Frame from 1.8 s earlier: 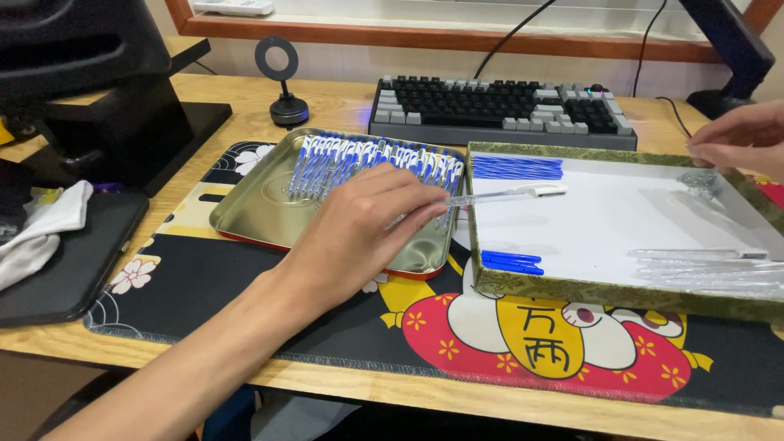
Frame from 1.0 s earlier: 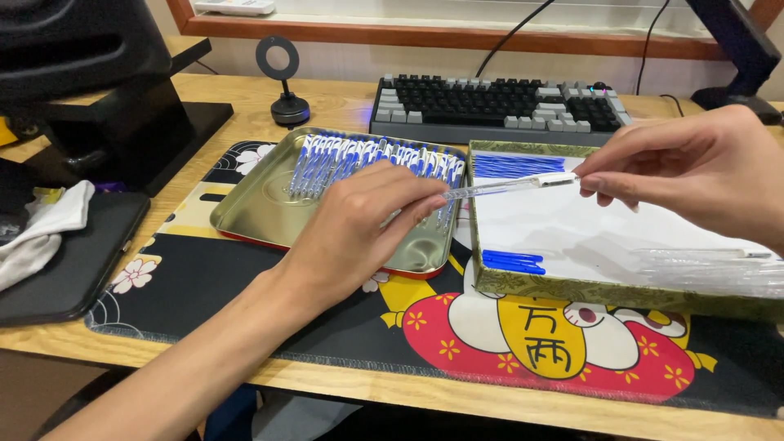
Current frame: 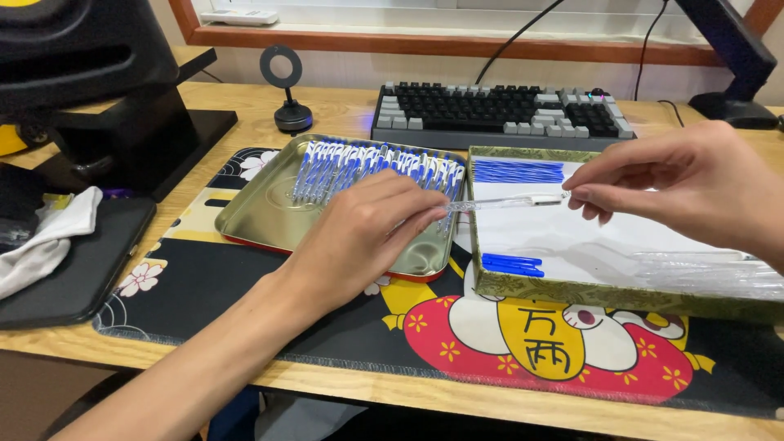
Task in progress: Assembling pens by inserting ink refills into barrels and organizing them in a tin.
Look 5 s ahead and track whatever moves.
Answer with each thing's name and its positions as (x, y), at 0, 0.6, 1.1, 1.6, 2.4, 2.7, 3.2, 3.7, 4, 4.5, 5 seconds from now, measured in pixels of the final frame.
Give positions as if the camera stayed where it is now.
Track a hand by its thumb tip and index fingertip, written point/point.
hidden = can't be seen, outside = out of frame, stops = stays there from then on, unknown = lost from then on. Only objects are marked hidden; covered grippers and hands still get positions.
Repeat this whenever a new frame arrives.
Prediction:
clear pen barrel with white clip: (505, 202) (506, 180) (504, 178) (504, 174) (503, 176) (503, 179) (512, 186) (503, 184) stops
small metal spring: (567, 194) (575, 167) (572, 165) (575, 156) hidden hidden hidden hidden hidden hidden hidden
left hand: (440, 219)/(444, 207) (439, 213)/(445, 195) (437, 208)/(439, 192) (440, 209)/(442, 191) (440, 209)/(442, 191) (439, 212)/(442, 194) (443, 221)/(447, 208) (440, 219)/(445, 205) stops
right hand: (581, 200)/(569, 195) (591, 165)/(577, 160) (587, 169)/(575, 160) (596, 155)/(580, 151) (587, 160)/(575, 153) (582, 169)/(571, 158) (622, 116)/(570, 149) (573, 181)/(583, 176) (569, 181)/(571, 176) (572, 180)/(571, 176) (575, 172)/(577, 176)

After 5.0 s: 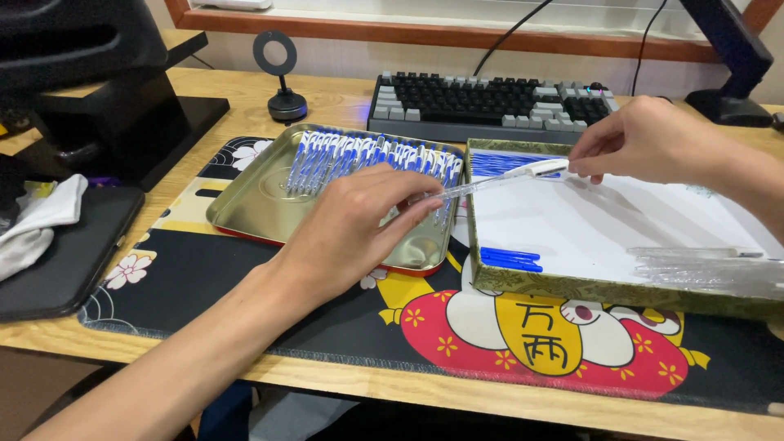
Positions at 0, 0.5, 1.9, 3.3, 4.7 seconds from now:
thin blue ink refill: (527, 173) (528, 160) (641, 150) (498, 182) (489, 183)
right hand: (574, 166)/(576, 170) (575, 146)/(573, 158) (743, 141)/(715, 135) (579, 213)/(555, 225) (636, 152)/(610, 145)

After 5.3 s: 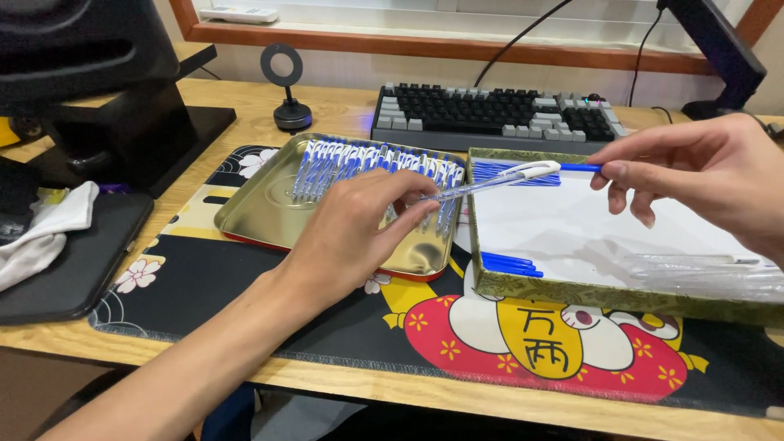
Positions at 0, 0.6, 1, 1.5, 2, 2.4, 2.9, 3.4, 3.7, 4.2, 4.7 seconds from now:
clear pen barrel with white clip: (494, 183) (485, 190) (494, 197) (502, 219) (510, 213) (479, 149) (284, 164) hidden hidden hidden hidden
blue pen plunger: (583, 168) (565, 177) (566, 187) (575, 195) (586, 205) (528, 112) hidden hidden hidden hidden hidden
left hand: (435, 212)/(434, 197) (429, 213)/(428, 200) (438, 226)/(433, 213) (443, 238)/(444, 223) (452, 236)/(455, 223) (430, 207)/(440, 195) (272, 188)/(271, 225) (323, 172)/(294, 184) (337, 178)/(307, 201) (329, 170)/(321, 169) (327, 161)/(327, 142)
right hand: (609, 174)/(588, 165) (588, 182)/(573, 172) (574, 195)/(558, 190) (564, 212)/(525, 210) (551, 244)/(507, 206) (537, 197)/(498, 188) (533, 210)/(504, 206) (529, 212)/(502, 215) (530, 211)/(505, 217) (523, 218)/(502, 223) (532, 215)/(512, 225)

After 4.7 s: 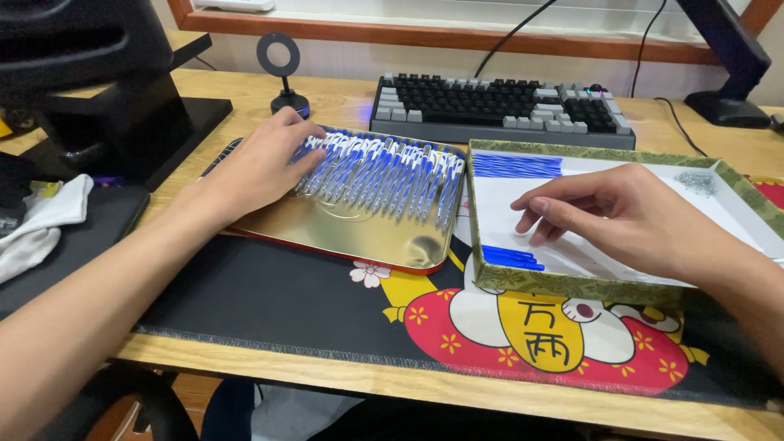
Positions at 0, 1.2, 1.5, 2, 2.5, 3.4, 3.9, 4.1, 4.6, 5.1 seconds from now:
clear pen barrel with white clip: hidden (692, 251) (683, 240) (539, 195) (539, 189) (533, 178) (528, 181) (529, 186) (534, 174) (533, 126)
small metal spring: hidden hidden hidden hidden hidden (633, 185) (589, 188) (584, 194) hidden hidden
left hand: (324, 154)/(324, 135) (373, 134)/(370, 157) (389, 153)/(394, 171) (500, 210)/(506, 174) (481, 203)/(496, 183) (474, 194)/(490, 171) (469, 199)/(486, 174) (469, 199)/(485, 177) (468, 193)/(478, 176) (471, 182)/(476, 182)
right hand: (533, 209)/(513, 218) (706, 245)/(691, 242) (700, 244)/(689, 246) (568, 206)/(561, 203) (710, 163)/(712, 164) (652, 196)/(642, 195) (597, 202)/(593, 198) (594, 207)/(591, 198) (602, 168)/(594, 163) (593, 154)/(582, 153)

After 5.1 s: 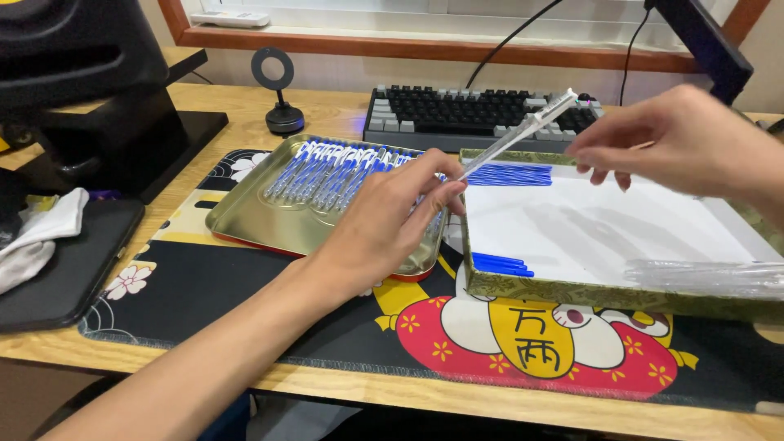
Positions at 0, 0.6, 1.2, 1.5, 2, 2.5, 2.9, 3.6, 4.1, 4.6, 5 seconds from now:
clear pen barrel with white clip: (517, 136) (518, 153) (519, 158) (521, 158) (507, 160) (503, 157) (502, 164) (514, 178) (520, 171) (508, 144) (509, 145)
thin blue ink refill: hidden hidden hidden (508, 181) (596, 110) (653, 129) (642, 144) (502, 182) (505, 175) (496, 151) (499, 152)
left hand: (460, 190)/(465, 190) (458, 196)/(457, 195) (459, 196)/(457, 198) (458, 199)/(460, 196) (451, 194)/(450, 193) (448, 196)/(449, 185) (448, 195)/(446, 185) (460, 209)/(451, 204) (464, 207)/(449, 199) (457, 192)/(444, 187) (460, 190)/(444, 185)
right hand: (581, 161)/(570, 160) (553, 189)/(551, 184) (551, 184)/(555, 194) (553, 186)/(557, 193) (632, 159)/(627, 152) (732, 129)/(723, 129) (722, 142)/(712, 145) (588, 186)/(561, 133) (583, 130)/(526, 185) (510, 260)/(500, 259) (505, 261)/(503, 264)

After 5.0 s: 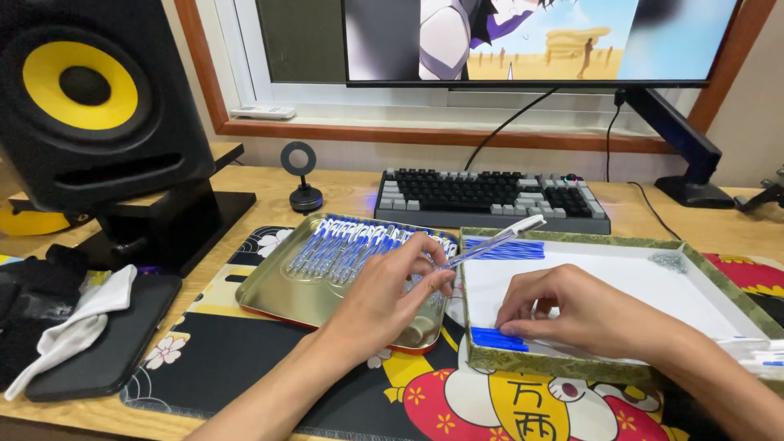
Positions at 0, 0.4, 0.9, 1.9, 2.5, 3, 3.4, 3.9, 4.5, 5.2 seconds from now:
clear pen barrel with white clip: (492, 240) (494, 244) (493, 244) (484, 247) (486, 263) (493, 272) (494, 276) (492, 281) (483, 283) (509, 281)
thin blue ink refill: (485, 245) (485, 249) (483, 250) (475, 251) (478, 265) hidden hidden hidden hidden hidden
blue pen plunger: (490, 332) (490, 326) (532, 252) (573, 222) (573, 246) (551, 268) (547, 271) (545, 277) (557, 273) (562, 268)
left hand: (455, 276)/(442, 272) (452, 279)/(444, 275) (452, 280)/(444, 275) (445, 280)/(435, 271) (447, 284)/(432, 275) (442, 288)/(451, 266) (448, 289)/(459, 273) (452, 297)/(457, 283) (457, 303)/(463, 291) (468, 311)/(478, 297)
right hand: (497, 337)/(497, 339) (509, 329)/(502, 329) (549, 254)/(524, 253) (567, 221)/(560, 221) (551, 252)/(545, 252) (559, 272)/(535, 248) (555, 274)/(527, 259) (551, 281)/(518, 267) (567, 257)/(503, 269) (519, 283)/(498, 276)

